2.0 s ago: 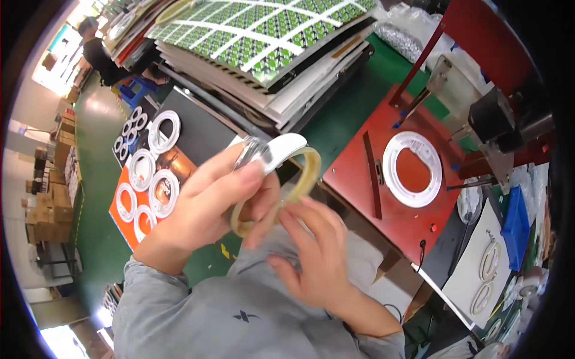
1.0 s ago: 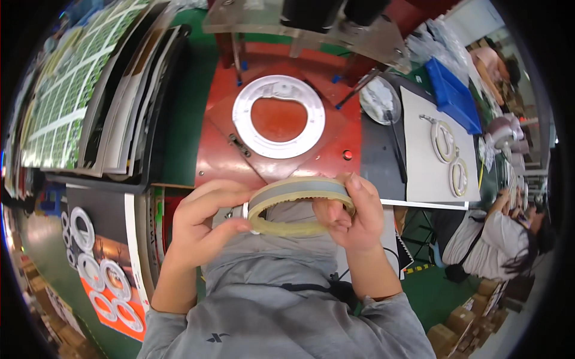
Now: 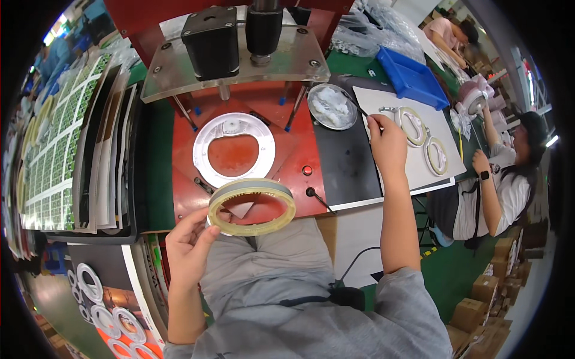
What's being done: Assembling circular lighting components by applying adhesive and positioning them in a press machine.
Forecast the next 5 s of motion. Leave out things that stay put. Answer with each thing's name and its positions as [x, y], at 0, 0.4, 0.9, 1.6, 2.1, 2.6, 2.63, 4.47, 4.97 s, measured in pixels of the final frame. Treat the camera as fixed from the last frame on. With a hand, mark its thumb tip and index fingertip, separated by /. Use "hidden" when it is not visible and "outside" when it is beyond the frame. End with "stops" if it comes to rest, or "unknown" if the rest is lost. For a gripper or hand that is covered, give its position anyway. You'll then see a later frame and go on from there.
yellowish toothed ring: [256, 214] [253, 213] [271, 227] [257, 256] [273, 273] [231, 254] [232, 254] [236, 137] [262, 128]
black adhesive brush: [358, 108] [366, 110] [348, 174] [261, 220] [323, 283] [360, 138] [359, 138] [342, 155] [342, 155]
right hand: [371, 119]/[372, 120] [381, 124]/[379, 125] [384, 181]/[368, 179] [359, 223]/[341, 200] [371, 251]/[370, 249] [372, 153]/[373, 145] [370, 154]/[372, 145] unknown

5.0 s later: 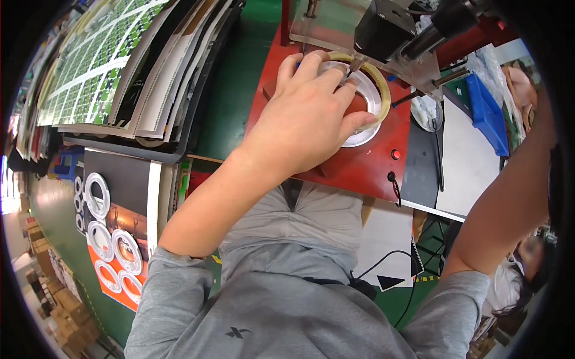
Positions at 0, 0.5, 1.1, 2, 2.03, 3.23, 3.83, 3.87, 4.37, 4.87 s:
yellowish toothed ring: [352, 90] [341, 83] [335, 92] [335, 90] [332, 89] [333, 88] [336, 88] [337, 89] [332, 98] [332, 99]
left hand: [340, 90]/[322, 64] [346, 106]/[333, 78] [246, 131]/[234, 102] [286, 137]/[294, 116] [297, 141]/[304, 121] [290, 140]/[292, 131] [287, 153]/[300, 130] [286, 153]/[300, 130] [283, 147]/[291, 120] [298, 95]/[300, 79]
right hand: [445, 60]/[444, 51] [504, 67]/[505, 51] [385, 182]/[389, 149] [365, 134]/[362, 112] [362, 133]/[358, 113] [343, 132]/[341, 114] [345, 135]/[344, 118] [345, 136]/[343, 119] [331, 142]/[326, 126] [325, 146]/[325, 127]

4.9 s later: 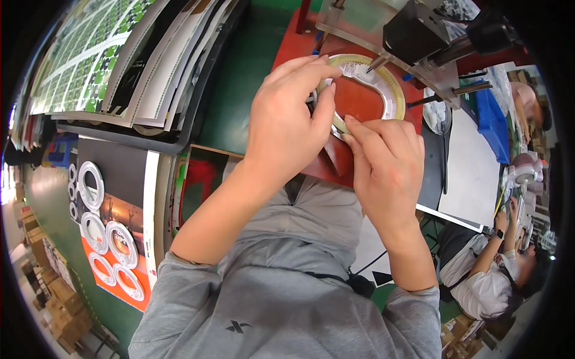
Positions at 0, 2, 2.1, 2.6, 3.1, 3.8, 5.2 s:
yellowish toothed ring: [361, 97] [342, 190] [355, 180] hidden hidden hidden hidden
white plastic ring housing: [358, 101] [335, 182] [348, 175] hidden hidden hidden hidden
white plastic ring housing: [121, 244] [121, 244] [121, 244] [119, 250] [140, 224] [358, 100] [357, 100]
left hand: [330, 88]/[333, 73] [298, 235]/[296, 199] [311, 235]/[311, 194] [135, 209]/[123, 218] [144, 239]/[140, 231] [315, 123]/[339, 99] [139, 90]/[139, 42]

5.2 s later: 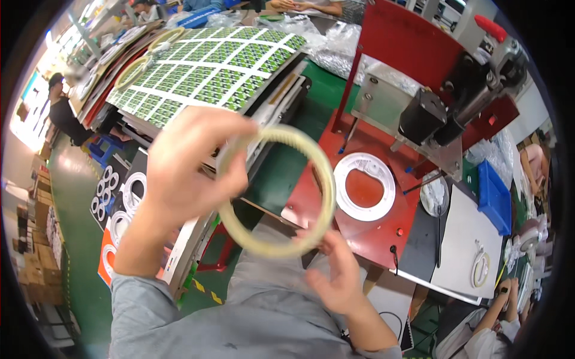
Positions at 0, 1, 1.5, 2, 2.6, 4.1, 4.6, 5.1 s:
black adhesive brush: [439, 237] [439, 237] [437, 226] [450, 204] [440, 244] [437, 236] [438, 223] [442, 231]
yellowish toothed ring: [276, 191] [370, 255] [351, 242] [350, 242] [364, 252] [325, 266] [320, 244] [374, 193]
left hand: [235, 148]/[249, 124] [320, 257]/[331, 237] [314, 241]/[321, 226] [314, 243]/[323, 225] [323, 234]/[335, 213] [288, 260]/[304, 251] [283, 235]/[291, 217] [343, 182]/[334, 175]
right hand: [301, 273]/[308, 230] [392, 255]/[391, 252] [436, 241]/[442, 241] [453, 214]/[455, 214] [444, 262]/[441, 254] [449, 254]/[439, 249] [439, 240]/[443, 235] [341, 219]/[357, 204]

